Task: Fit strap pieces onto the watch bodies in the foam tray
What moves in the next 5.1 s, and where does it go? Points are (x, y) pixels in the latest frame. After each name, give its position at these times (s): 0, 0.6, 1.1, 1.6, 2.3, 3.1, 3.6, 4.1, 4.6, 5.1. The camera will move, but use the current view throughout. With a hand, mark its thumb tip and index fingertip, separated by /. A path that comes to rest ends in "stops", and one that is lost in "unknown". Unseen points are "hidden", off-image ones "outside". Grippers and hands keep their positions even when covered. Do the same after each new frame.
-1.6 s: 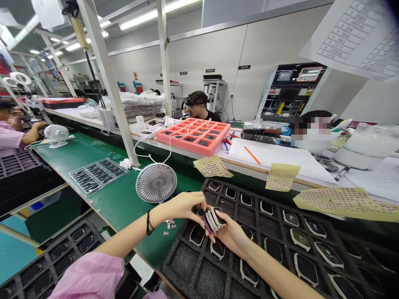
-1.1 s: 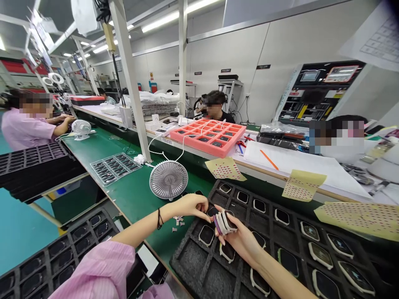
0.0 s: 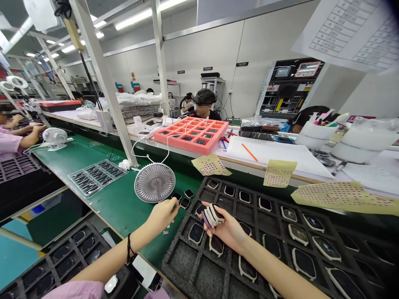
stack of silver and purple watch bodies: (212, 217) (213, 216) (215, 213) (213, 218) (211, 223) (212, 220) (212, 219) (215, 215) (220, 211) (219, 212)
left hand: (176, 208)/(176, 209) (201, 220)/(209, 219) (204, 214)/(211, 215) (209, 224)/(203, 214) (201, 213)/(199, 209) (168, 227)/(168, 227) (165, 228)/(165, 230) (200, 207)/(201, 205) (211, 206)/(208, 207) (215, 208)/(210, 209)
right hand: (213, 206)/(202, 203) (213, 206)/(203, 203) (216, 203)/(204, 201) (212, 209)/(204, 215) (211, 212)/(202, 212) (212, 210)/(203, 204) (213, 209)/(203, 203) (217, 207)/(212, 195) (222, 205)/(221, 190) (218, 206)/(219, 191)

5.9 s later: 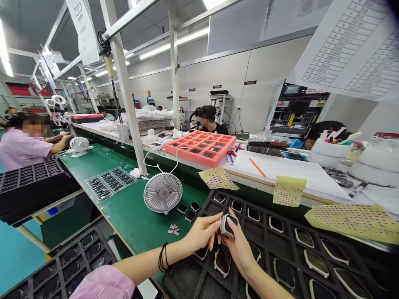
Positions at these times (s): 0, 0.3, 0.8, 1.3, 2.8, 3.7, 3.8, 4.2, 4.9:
stack of silver and purple watch bodies: (228, 225) (227, 225) (225, 227) (223, 227) (221, 231) (219, 236) (219, 237) (218, 239) (214, 243)
left hand: (224, 223)/(225, 214) (229, 252)/(224, 217) (187, 219)/(186, 222) (169, 252)/(168, 251) (216, 226)/(220, 229) (221, 231)/(222, 234) (221, 231)/(223, 234) (221, 231)/(225, 236) (218, 238)/(212, 223)
right hand: (228, 218)/(230, 206) (229, 218)/(231, 207) (225, 219)/(230, 209) (224, 219)/(227, 208) (221, 219)/(213, 213) (220, 222)/(209, 232) (220, 223)/(209, 233) (220, 223)/(208, 237) (216, 228)/(208, 239)

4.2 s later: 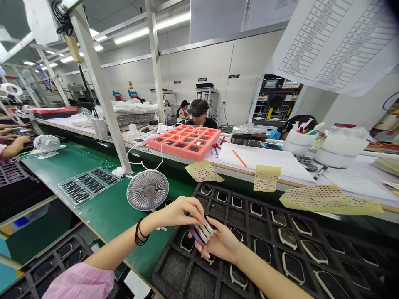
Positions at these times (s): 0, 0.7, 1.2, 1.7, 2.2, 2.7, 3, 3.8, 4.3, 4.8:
stack of silver and purple watch bodies: (203, 232) (200, 236) (218, 213) (252, 216) (247, 219) (247, 226) (256, 220) stops
left hand: (205, 225)/(209, 228) (202, 232)/(197, 218) (221, 233)/(227, 199) (246, 226)/(260, 208) (252, 235)/(256, 210) (252, 243)/(260, 222) (249, 229)/(251, 206) (234, 202)/(241, 198) (238, 205)/(244, 199) (238, 206)/(243, 199)
right hand: (204, 217)/(194, 231) (201, 221)/(194, 233) (214, 206)/(208, 199) (242, 215)/(253, 196) (252, 216)/(243, 214) (244, 224)/(240, 219) (250, 217)/(245, 211) stops

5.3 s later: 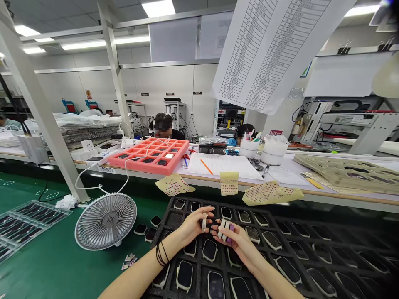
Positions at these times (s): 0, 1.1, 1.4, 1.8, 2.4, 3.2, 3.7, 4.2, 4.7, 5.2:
stack of silver and purple watch bodies: (226, 231) (226, 232) (226, 232) (226, 232) (226, 231) (225, 232) (226, 233) (223, 229) (218, 223) (229, 243)
silver watch body: (204, 223) (203, 223) (204, 223) (203, 223) (204, 223) (203, 223) (184, 216) hidden hidden hidden
left hand: (209, 218)/(214, 209) (208, 217)/(213, 209) (208, 218)/(213, 209) (207, 217)/(212, 209) (207, 215)/(211, 208) (207, 216)/(211, 208) (186, 215)/(194, 210) (190, 224)/(194, 207) (214, 232)/(218, 215) (206, 228)/(206, 212)
right hand: (220, 227)/(217, 221) (220, 228)/(216, 221) (220, 228)/(216, 222) (220, 228)/(217, 222) (220, 228)/(217, 222) (220, 228)/(217, 222) (221, 230)/(218, 222) (218, 226)/(215, 220) (216, 219)/(212, 214) (220, 217)/(216, 221)

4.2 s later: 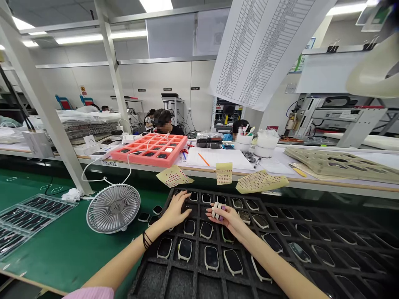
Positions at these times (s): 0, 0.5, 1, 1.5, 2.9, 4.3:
stack of silver and purple watch bodies: (218, 211) (214, 207) (223, 223) (222, 224) hidden hidden
stack of silver watch bodies: hidden hidden hidden hidden (171, 219) (208, 230)
left hand: (189, 209)/(192, 195) (211, 215)/(214, 200) (203, 212)/(203, 199) (191, 217)/(197, 208) (172, 224)/(182, 217) (203, 237)/(215, 232)
right hand: (213, 208)/(211, 205) (212, 202)/(209, 200) (216, 202)/(212, 206) (218, 234)/(215, 225) (210, 218)/(206, 208) (226, 200)/(216, 197)

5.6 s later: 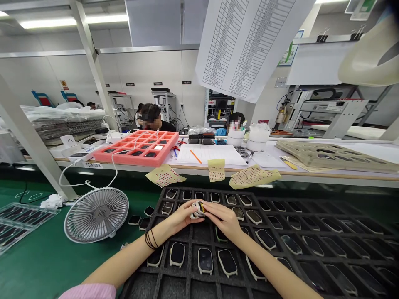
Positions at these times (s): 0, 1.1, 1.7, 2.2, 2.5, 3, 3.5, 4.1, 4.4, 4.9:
stack of silver watch bodies: (198, 210) (196, 206) (199, 211) (202, 210) (222, 220) (224, 235) (225, 234) (219, 225) (192, 216) (178, 225)
left hand: (198, 208)/(202, 202) (195, 200)/(200, 200) (197, 205)/(201, 205) (202, 205)/(204, 202) (223, 231)/(227, 221) (219, 237)/(230, 235) (223, 244)/(229, 232) (220, 236)/(225, 218) (189, 224)/(200, 209) (173, 233)/(186, 205)
right hand: (208, 214)/(201, 206) (198, 219)/(200, 198) (204, 217)/(196, 198) (214, 206)/(211, 189) (227, 192)/(223, 185) (227, 191)/(222, 188) (228, 192)/(222, 190) (219, 196)/(215, 195) (197, 214)/(190, 204) (168, 227)/(168, 207)

